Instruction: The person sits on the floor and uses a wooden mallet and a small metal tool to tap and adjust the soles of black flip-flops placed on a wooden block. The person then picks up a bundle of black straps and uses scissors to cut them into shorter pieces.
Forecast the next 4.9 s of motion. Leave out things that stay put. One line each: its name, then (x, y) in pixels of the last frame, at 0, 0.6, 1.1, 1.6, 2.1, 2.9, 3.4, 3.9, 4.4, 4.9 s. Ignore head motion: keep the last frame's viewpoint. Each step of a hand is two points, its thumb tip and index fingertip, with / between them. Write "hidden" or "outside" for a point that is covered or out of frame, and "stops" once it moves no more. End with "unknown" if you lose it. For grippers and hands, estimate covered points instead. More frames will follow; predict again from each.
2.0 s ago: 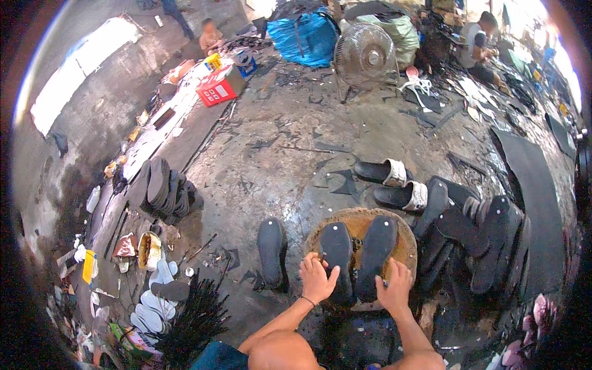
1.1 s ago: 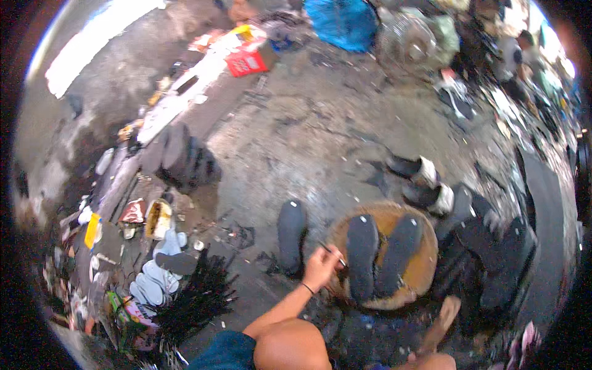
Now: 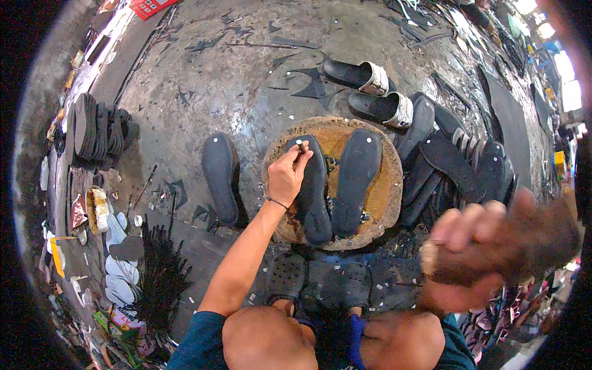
wooden mallet: (504, 250) (356, 181) (393, 174) (414, 203) (379, 184) (407, 225) (508, 252) (410, 213) (400, 221) (513, 295)
small metal punch: (302, 147) (296, 165) (324, 193) (354, 140) (349, 159) (339, 191) (353, 193) (334, 183) (327, 189) (340, 197)
black flip-flop sole: (313, 191) (313, 191) (315, 174) (311, 179) stops
left hand: (310, 154)/(304, 148) (305, 166)/(305, 166) (335, 196)/(330, 196) (366, 145)/(361, 142) (364, 161)/(367, 149) (348, 194)/(345, 190) (359, 202)/(355, 195) (353, 194)/(347, 195) (334, 193)/(333, 188) (346, 205)/(343, 198)
right hand: (438, 269)/(450, 210) (335, 209)/(332, 205) (370, 203)/(376, 195) (382, 242)/(393, 228) (371, 234)/(372, 222) (374, 255)/(377, 251) (451, 290)/(460, 247) (385, 251)/(381, 241) (369, 254)/(370, 249) (485, 304)/(499, 249)

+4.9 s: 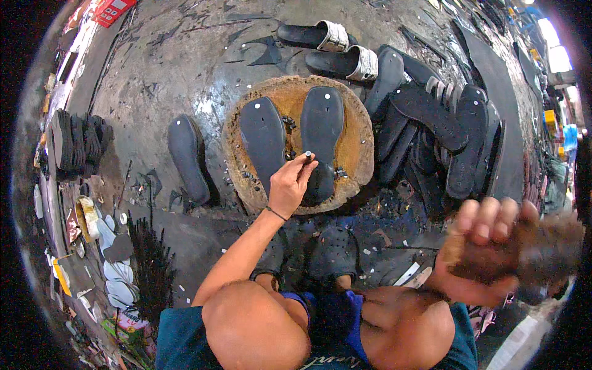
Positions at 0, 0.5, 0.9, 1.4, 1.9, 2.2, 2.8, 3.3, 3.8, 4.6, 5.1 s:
wooden mallet: (518, 254) (345, 182) (321, 173) (355, 161) (311, 188) (328, 158) (321, 160) (265, 177) (379, 203) (377, 253) (377, 253)
small metal punch: (307, 157) (268, 147) (225, 164) (265, 146) (257, 159) (252, 167) (248, 157) (216, 160) (188, 162) hidden hidden
black flip-flop sole: (188, 158) (188, 158) (188, 158) (188, 158) (188, 158) (188, 158) (188, 158) (188, 158) (188, 158) (255, 145) (268, 152)
black flip-flop sole: hidden hidden hidden hidden hidden hidden hidden hidden hidden (244, 147) (324, 147)
left hand: (315, 165)/(310, 158) (268, 145)/(274, 148) (238, 160)/(239, 153) (280, 151)/(275, 146) (285, 164)/(281, 157) (267, 165)/(270, 166) (256, 155)/(257, 152) (268, 170)/(264, 162) (202, 155)/(205, 155) (265, 175)/(249, 169) (279, 179)/(256, 175)
right hand: (483, 268)/(493, 194) (335, 221)/(332, 219) (315, 214)/(317, 199) (341, 224)/(349, 204) (327, 233)/(324, 225) (320, 197)/(314, 193) (320, 215)/(328, 197) (319, 231)/(325, 198) (357, 226)/(382, 200) (341, 188)/(370, 150) (334, 177)/(341, 156)

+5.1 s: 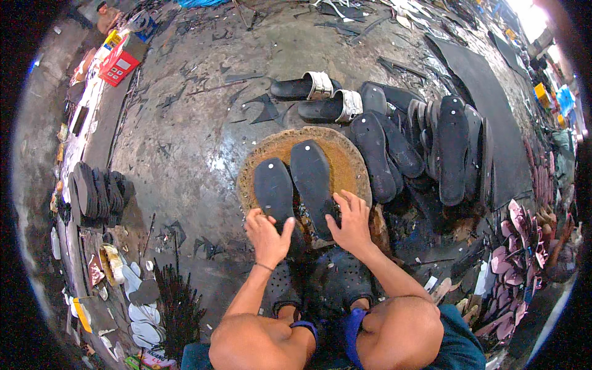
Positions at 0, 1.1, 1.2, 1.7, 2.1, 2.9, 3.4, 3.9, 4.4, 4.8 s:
wooden mallet: (378, 229) (388, 222) (360, 203) (293, 195) (310, 182) (458, 149) (342, 180) (347, 178) (365, 188) (471, 179)
small metal punch: hidden (261, 175) (264, 171) (262, 181) (261, 190) (300, 152) (305, 156) (254, 206) (297, 183) (316, 176)
black flip-flop sole: (276, 199) (277, 177) stops
black flip-flop sole: (314, 188) (298, 183) (298, 183) (298, 183) (298, 183) (298, 183) (298, 183) (310, 171) stops
left hand: (290, 221)/(269, 220) (272, 173)/(268, 170) (272, 169)/(272, 168) (284, 178)/(278, 170) (270, 184)/(274, 185) (311, 156)/(307, 153) (310, 158)/(305, 161) (264, 207)/(264, 207) (306, 182)/(305, 178) (323, 182)/(319, 177)
right hand: (337, 212)/(339, 193) (380, 276)/(385, 264) (359, 251)/(364, 242) (316, 222)/(322, 209) (310, 216)/(309, 212) (442, 217)/(426, 170) (341, 216)/(344, 214) (338, 221)/(340, 212) (346, 230)/(354, 222) (406, 235)/(422, 197)

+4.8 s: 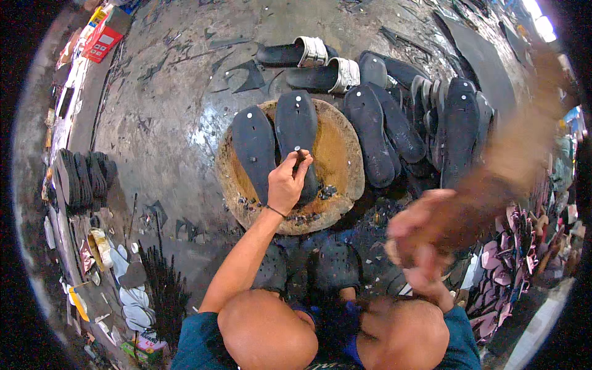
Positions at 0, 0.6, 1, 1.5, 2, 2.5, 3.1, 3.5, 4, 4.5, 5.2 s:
wooden mallet: (486, 190) (355, 170) (334, 179) (427, 151) (324, 187) (329, 181) (299, 190) (312, 177) (313, 179) (274, 203) (400, 236)
small metal punch: (299, 154) (285, 160) (279, 192) (277, 159) (277, 164) (249, 188) (277, 176) (250, 196) (243, 181) hidden hidden
left hand: (307, 161)/(302, 155) (293, 158)/(290, 162) (285, 193)/(288, 187) (291, 165)/(286, 162) (284, 164)/(282, 163) (260, 187)/(261, 182) (277, 182)/(272, 175) (263, 193)/(267, 195) (249, 179)/(249, 177) (265, 192)/(260, 181) (240, 223)/(228, 221)
right hand: (399, 242)/(421, 197) (338, 214)/(334, 209) (320, 219)/(325, 212) (380, 236)/(386, 195) (326, 228)/(326, 227) (318, 230)/(326, 216) (325, 246)/(328, 213) (307, 221)/(305, 217) (315, 228)/(319, 220) (309, 249)/(309, 224) (313, 209)/(321, 177)

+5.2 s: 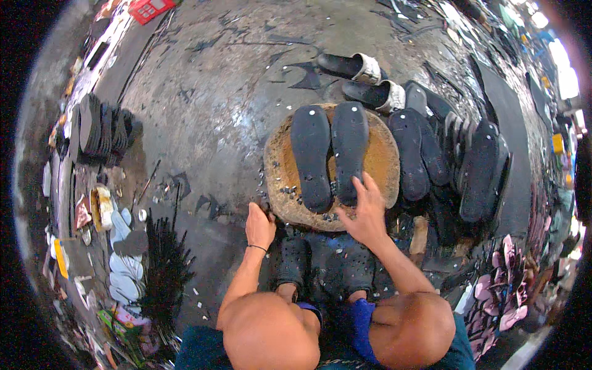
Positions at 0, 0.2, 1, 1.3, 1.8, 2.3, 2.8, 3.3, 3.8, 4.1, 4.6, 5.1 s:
small metal punch: hidden hidden (204, 263) (161, 350) hidden hidden hidden hidden hidden hidden hidden hidden
round wooden block: (331, 167) (331, 167) (332, 167) (340, 154) (326, 131) (324, 133) (326, 132) (343, 158) (284, 134) (230, 87) stops
small bundle of black straps: hidden hidden hidden hidden hidden (124, 347) outside (147, 274) (241, 241) (318, 174) (327, 204) (327, 204)
black flip-flop with strap: hidden hidden hidden hidden hidden hidden hidden hidden hidden (472, 285) (473, 281) (503, 264)
left hand: (268, 213)/(257, 208) (264, 215)/(250, 210) (195, 261)/(201, 250) (160, 346)/(161, 342) (132, 357)/(131, 356) (131, 341)/(133, 350) (142, 367)/outside (160, 300)/(154, 299) (207, 264)/(202, 255) (273, 200)/(266, 195) (290, 202)/(292, 185) (445, 276)/(452, 243)
right hand: (350, 210)/(365, 182) (326, 204)/(343, 171) (367, 187)/(369, 164) (360, 150)/(355, 128) (339, 114)/(332, 90) (327, 121)/(325, 98) (330, 120)/(326, 100) (395, 162)/(402, 154) (296, 196)/(311, 177) (375, 220)/(385, 210) (444, 274)/(448, 288) (437, 286)/(456, 280)

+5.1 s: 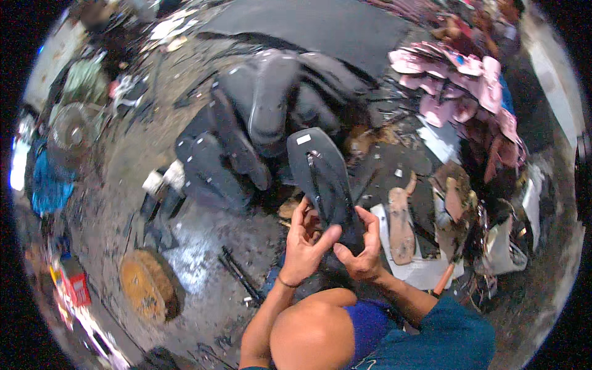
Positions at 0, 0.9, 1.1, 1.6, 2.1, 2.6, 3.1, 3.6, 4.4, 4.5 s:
black flip-flop with strap: (324, 190) (209, 249) (205, 265) (181, 335) outside outside outside hidden hidden hidden
left hand: (334, 232)/(307, 199) (251, 268)/(215, 253) (242, 283)/(211, 266) (214, 344)/(203, 326) outside outside outside unknown
right hand: (340, 245)/(359, 208) (251, 246)/(255, 239) (235, 236)/(228, 222) (159, 301)/(148, 292) (201, 285)/(189, 283) (225, 266)/(216, 267) (162, 335)/(167, 324) (90, 278)/(95, 280) (70, 302)/(72, 306) (63, 287)/(65, 291)

